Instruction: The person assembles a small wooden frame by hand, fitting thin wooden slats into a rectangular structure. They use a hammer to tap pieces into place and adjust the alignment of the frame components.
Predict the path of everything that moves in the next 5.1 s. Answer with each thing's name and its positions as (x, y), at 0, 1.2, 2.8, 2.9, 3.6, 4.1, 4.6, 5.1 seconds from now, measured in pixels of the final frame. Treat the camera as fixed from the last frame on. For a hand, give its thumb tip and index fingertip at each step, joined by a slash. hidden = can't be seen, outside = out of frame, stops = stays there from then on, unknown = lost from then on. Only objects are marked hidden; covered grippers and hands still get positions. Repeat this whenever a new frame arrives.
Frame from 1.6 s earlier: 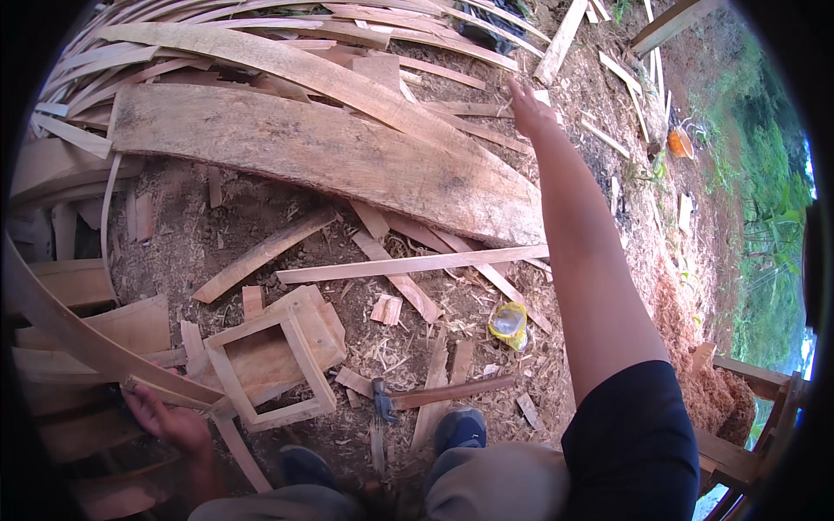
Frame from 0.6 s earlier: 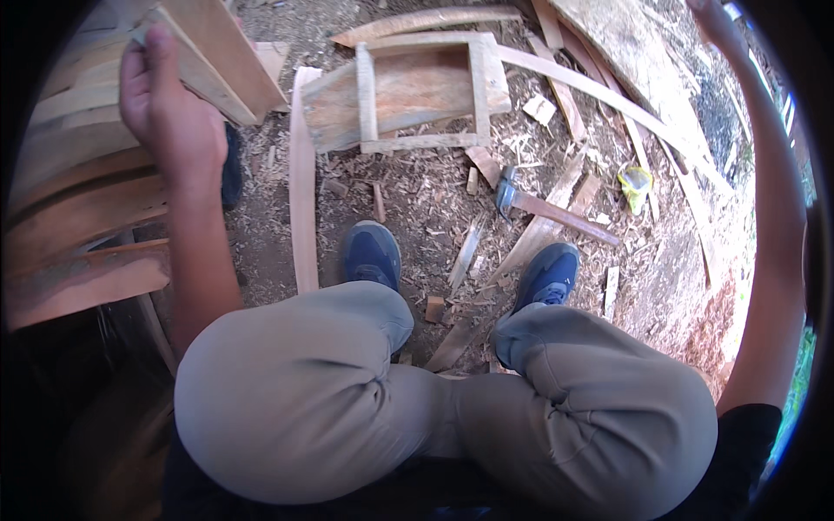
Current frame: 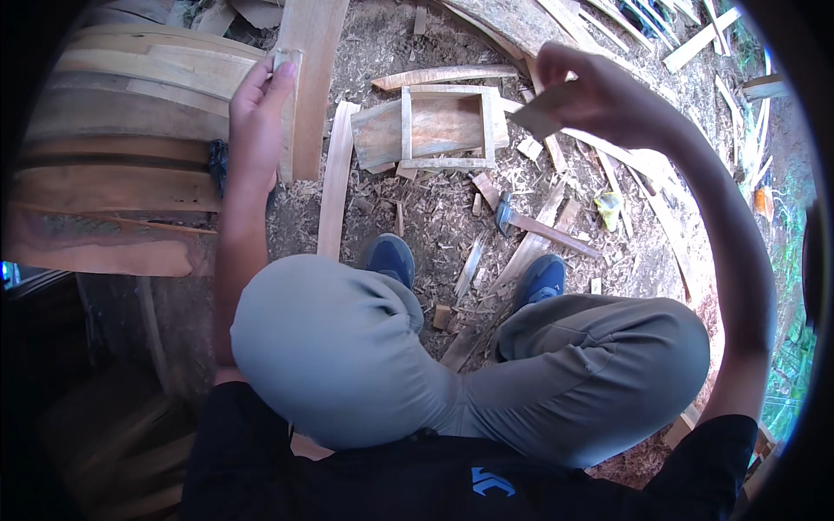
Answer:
long wide wooden plank: (313, 52) (303, 127) (447, 118) (448, 114) (450, 115) (451, 118) (450, 121) (439, 125)
short narrow wooden slat: (287, 117) (301, 178) (408, 227) (409, 227) (406, 226) (404, 225) (403, 225) (395, 225)
grey sanding block: (545, 111) (467, 271) (425, 158) (426, 157) (418, 160) (421, 164) (429, 167) (417, 163)
left hand: (284, 65)/(301, 62) (287, 141)/(300, 134) (423, 178)/(431, 184) (423, 178)/(432, 182) (419, 176)/(431, 180) (419, 178)/(430, 182) (419, 177)/(430, 180) (414, 170)/(425, 176)
right hand: (556, 114)/(554, 89) (478, 283)/(464, 266) (427, 167)/(423, 148) (428, 168)/(423, 149) (424, 179)/(417, 155) (429, 183)/(421, 159) (434, 185)/(423, 157) (427, 180)/(417, 156)

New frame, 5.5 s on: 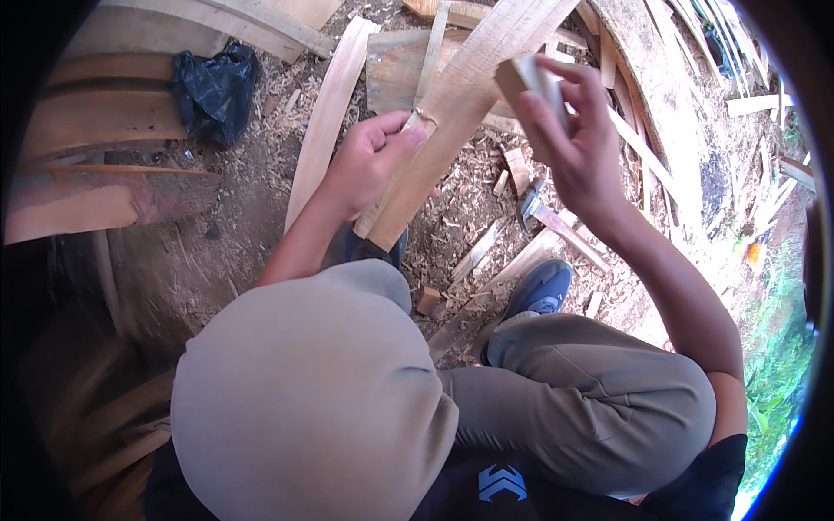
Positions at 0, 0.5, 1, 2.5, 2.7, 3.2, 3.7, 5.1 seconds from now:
long wide wooden plank: (476, 78) (488, 86) (529, 41) (521, 51) (512, 55) (520, 52) (510, 63) (516, 65)
short narrow wooden slat: (391, 180) (406, 176) (415, 180) (410, 177) (405, 177) (407, 175) (409, 166) (398, 176)
grey sanding block: (532, 91) (547, 69) (484, 95) (469, 96) (444, 88) (441, 83) (460, 97) (624, 71)
left hand: (427, 128)/(443, 135) (441, 135)/(456, 130) (449, 121)/(463, 123) (448, 121)/(457, 130) (447, 113)/(457, 118) (449, 110)/(457, 119) (447, 114)/(458, 123) (431, 127)/(454, 123)
right hand: (525, 96)/(538, 66) (544, 88)/(562, 31) (480, 112)/(486, 78) (465, 110)/(469, 88) (447, 109)/(450, 85) (454, 115)/(457, 92) (468, 123)/(473, 99) (645, 58)/(650, 59)

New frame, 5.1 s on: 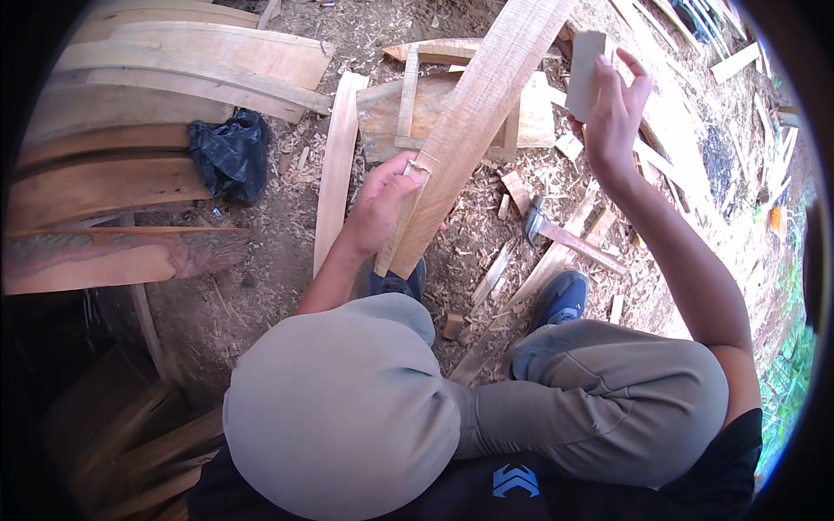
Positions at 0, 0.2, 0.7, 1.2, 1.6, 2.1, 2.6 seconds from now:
long wide wooden plank: (485, 98) (464, 77) (383, 41) (408, 39) (477, 16) (649, 34) (752, 214)
short narrow wooden slat: (401, 219) (396, 214) (377, 198) (384, 196) (422, 141) (377, 125) (368, 147)
grey sanding block: (586, 76) (565, 91) (488, 99) (494, 114) stops
left hand: (419, 173)/(441, 164) (409, 165)/(430, 153) (366, 143)/(387, 129) (380, 140)/(401, 121) (430, 81)/(451, 71) (357, 56)/(379, 62) (342, 113)/(337, 112)
right hand: (601, 56)/(612, 53) (573, 72)/(583, 68) (485, 116)/(478, 83) (542, 59)/(536, 42) (494, 25)/(480, 27) (678, 35)/(663, 25) (719, 306)/(710, 286)

